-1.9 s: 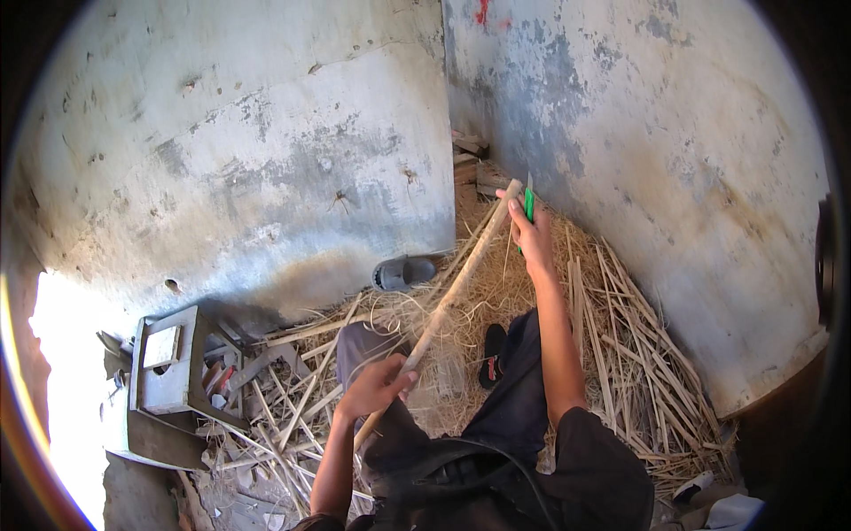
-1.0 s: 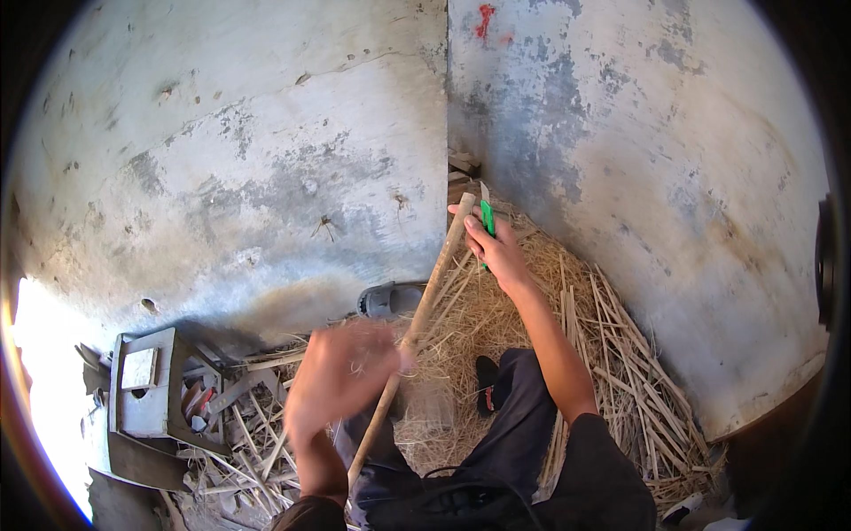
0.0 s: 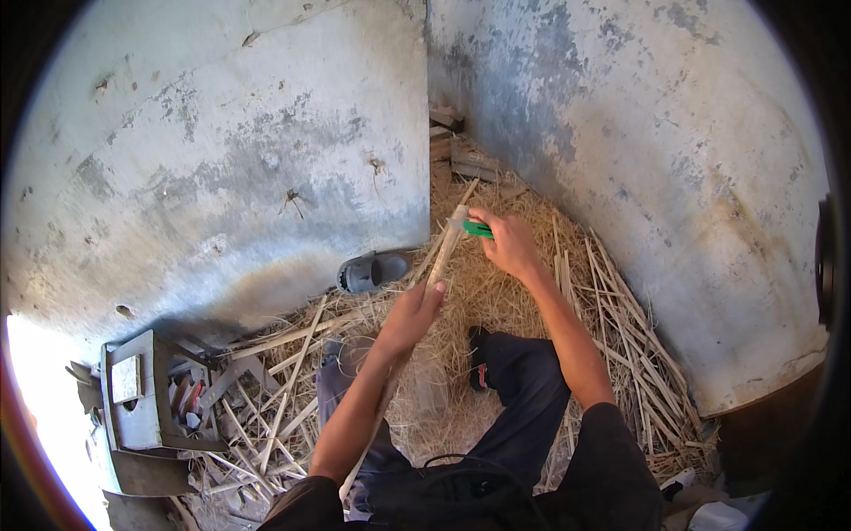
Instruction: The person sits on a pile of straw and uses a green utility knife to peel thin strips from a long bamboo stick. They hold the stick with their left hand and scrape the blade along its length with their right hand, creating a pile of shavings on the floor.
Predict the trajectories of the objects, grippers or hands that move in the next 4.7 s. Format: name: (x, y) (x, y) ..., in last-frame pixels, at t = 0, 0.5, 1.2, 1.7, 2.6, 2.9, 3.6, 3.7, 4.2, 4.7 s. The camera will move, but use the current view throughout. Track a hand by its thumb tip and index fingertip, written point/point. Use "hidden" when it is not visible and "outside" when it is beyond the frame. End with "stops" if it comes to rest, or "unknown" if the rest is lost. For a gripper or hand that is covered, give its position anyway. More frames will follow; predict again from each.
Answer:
green utility knife: (477, 230) (511, 208) (506, 179) (514, 189) (474, 190) (446, 216) (427, 251) (429, 249) (435, 250) (437, 249)
long bamboo stick: (410, 335) (387, 338) (422, 313) (440, 317) (399, 308) stops
left hand: (438, 282)/(434, 306) (402, 264)/(407, 299) (450, 313)/(451, 309) (480, 302)/(475, 299) (437, 275)/(431, 277) (445, 276)/(437, 278) (431, 280)/(421, 278) (430, 280)/(421, 277) (431, 278)/(427, 283) (431, 271)/(424, 280)
right hand: (481, 231)/(469, 210) (491, 205)/(484, 196) (472, 177)/(469, 182) (499, 179)/(479, 178) (450, 191)/(444, 180) (449, 217)/(440, 210) (419, 260)/(426, 248) (420, 257)/(427, 245) (426, 257)/(434, 245) (426, 257)/(434, 244)

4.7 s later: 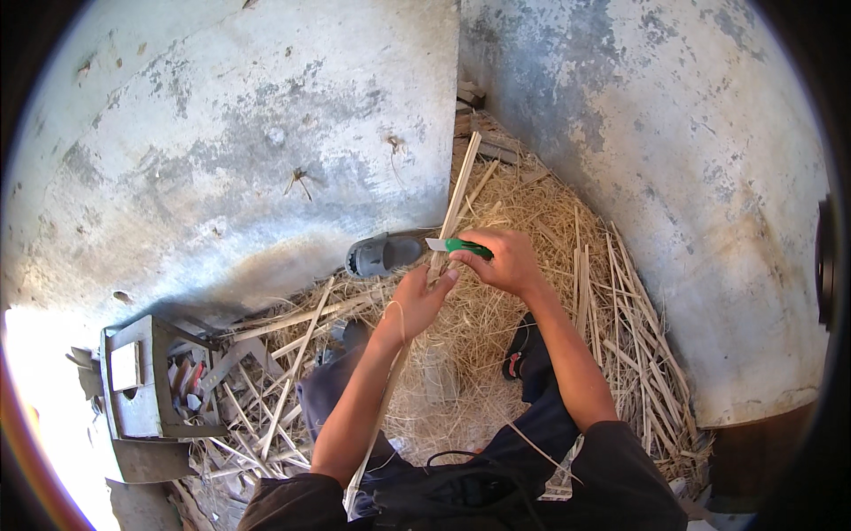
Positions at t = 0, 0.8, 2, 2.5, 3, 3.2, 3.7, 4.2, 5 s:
green utility knife: (464, 247) (543, 190) (513, 210) (557, 194) (502, 219) (488, 232) (479, 239) (481, 234) (538, 196)
long bamboo stick: (418, 308) (442, 329) (427, 325) (451, 334) (424, 322) (421, 322) (418, 319) (419, 322) (438, 335)
left hand: (457, 272)/(447, 280) (479, 307)/(458, 311) (459, 292)/(444, 301) (477, 318)/(459, 328) (454, 284)/(441, 293) (448, 281)/(438, 283) (443, 276)/(437, 291) (445, 277)/(438, 291) (468, 298)/(458, 309)
right hand: (452, 257)/(460, 240) (531, 186)/(537, 185) (500, 212)/(503, 211) (547, 189)/(548, 197) (494, 221)/(496, 217) (477, 238)/(486, 233) (466, 249)/(474, 238) (467, 245)/(476, 231) (525, 193)/(530, 193)

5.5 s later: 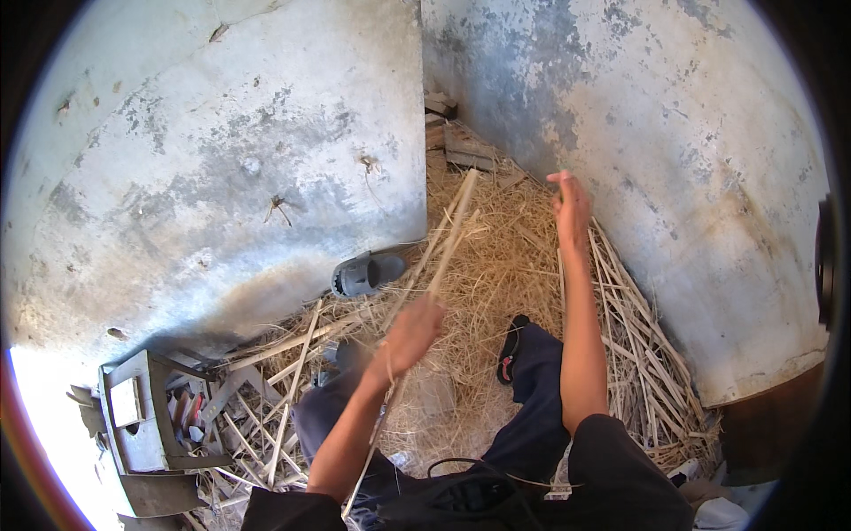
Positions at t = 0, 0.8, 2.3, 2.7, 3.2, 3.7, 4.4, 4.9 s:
green utility knife: (499, 207) (471, 218) (495, 215) (494, 221) (454, 254) (453, 251) (479, 224) (504, 210)
left hand: (444, 305)/(439, 323) (429, 292)/(460, 295) (441, 287)/(438, 315) (442, 287)/(438, 311) (425, 278)/(424, 297) (424, 276)/(420, 301) (434, 281)/(432, 308) (444, 291)/(440, 321)
right hand: (558, 173)/(547, 182) (470, 229)/(466, 220) (483, 218)/(486, 206) (482, 225)/(483, 215) (447, 262)/(448, 247) (444, 259)/(447, 241) (470, 230)/(474, 215) (495, 214)/(501, 202)

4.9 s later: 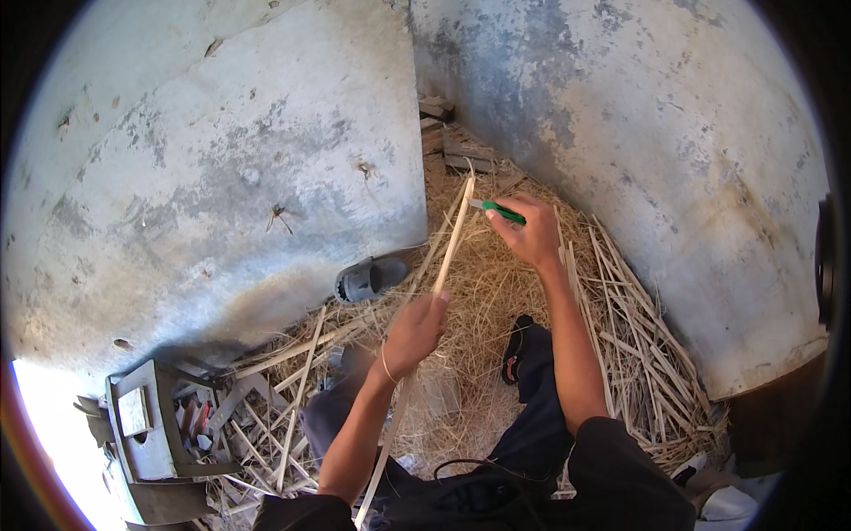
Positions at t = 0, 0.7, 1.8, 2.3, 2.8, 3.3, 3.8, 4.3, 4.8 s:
green utility knife: (500, 211) (492, 213) (544, 185) (482, 227) (455, 257) (452, 253) (463, 235) (476, 227) (500, 208)
long bamboo stick: (419, 342) (416, 342) (436, 343) (407, 335) (402, 333) (402, 332) (407, 337) (414, 341) (422, 343)
left hand: (442, 293)/(440, 324) (440, 295)/(434, 311) (462, 313)/(452, 334) (434, 297)/(429, 310) (427, 288)/(428, 303) (426, 287)/(426, 304) (428, 291)/(428, 310) (438, 297)/(438, 314) (450, 306)/(446, 326)
right hand: (490, 215)/(497, 204) (480, 217)/(486, 204) (531, 181)/(535, 180) (470, 233)/(474, 227) (444, 266)/(449, 253) (443, 262)/(449, 248) (451, 246)/(457, 231) (467, 233)/(473, 221) (489, 211)/(493, 205)

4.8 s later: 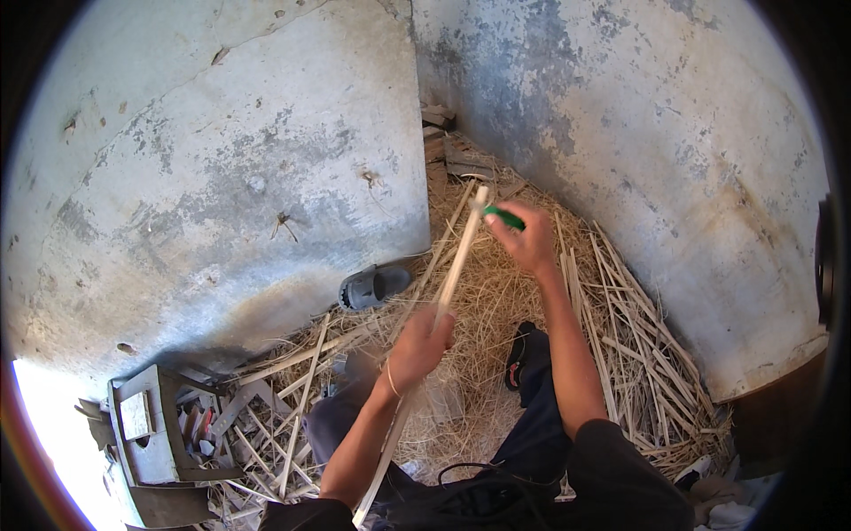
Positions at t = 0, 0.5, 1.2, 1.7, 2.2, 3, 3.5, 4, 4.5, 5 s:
green utility knife: (501, 215) (528, 196) (517, 213) (520, 212) (531, 206) (531, 205) (466, 256) (447, 275) (450, 263) (503, 213)
long bamboo stick: (425, 349) (428, 350) (441, 347) (440, 345) (447, 346) (450, 342) (410, 329) (404, 332) (403, 331) (429, 343)
left hand: (453, 313)/(449, 332) (456, 318)/(448, 338) (469, 353)/(457, 362) (427, 297)/(439, 312) (447, 331)/(445, 338) (459, 310)/(479, 332) (427, 294)/(432, 303) (425, 299)/(418, 301) (425, 306)/(413, 305) (454, 315)/(443, 322)
right hand: (491, 219)/(494, 212) (532, 196)/(522, 200) (494, 211)/(489, 213) (496, 208)/(490, 206) (509, 200)/(502, 197) (515, 195)/(503, 192) (461, 260)/(458, 254) (441, 285)/(442, 272) (445, 271)/(447, 259) (491, 213)/(491, 210)

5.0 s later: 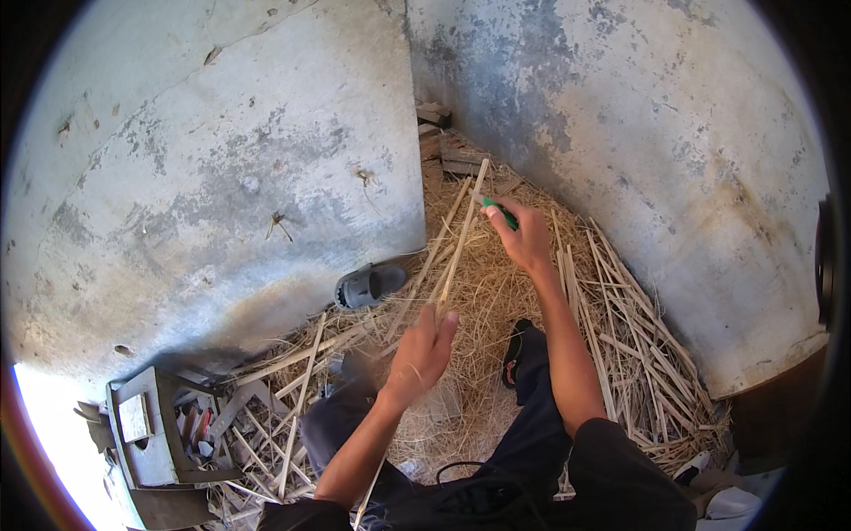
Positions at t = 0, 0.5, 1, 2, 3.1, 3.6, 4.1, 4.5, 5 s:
green utility knife: (499, 211) (448, 260) (444, 262) (512, 206) (466, 253) (442, 274) (444, 271) (443, 269) hidden
long bamboo stick: (425, 342) (404, 333) (401, 330) (433, 350) (407, 329) (399, 330) stops
left hand: (450, 315)/(439, 321) (411, 288)/(429, 318) (408, 287)/(426, 313) (448, 316)/(447, 349) (428, 296)/(429, 312) (412, 293)/(416, 310) stops
right hand: (486, 210)/(487, 208) (444, 267)/(444, 255) (439, 269)/(444, 259) (501, 205)/(504, 203) (454, 260)/(460, 257) (433, 286)/(434, 276) (433, 284)/(436, 266) (433, 283)/(437, 267) unknown

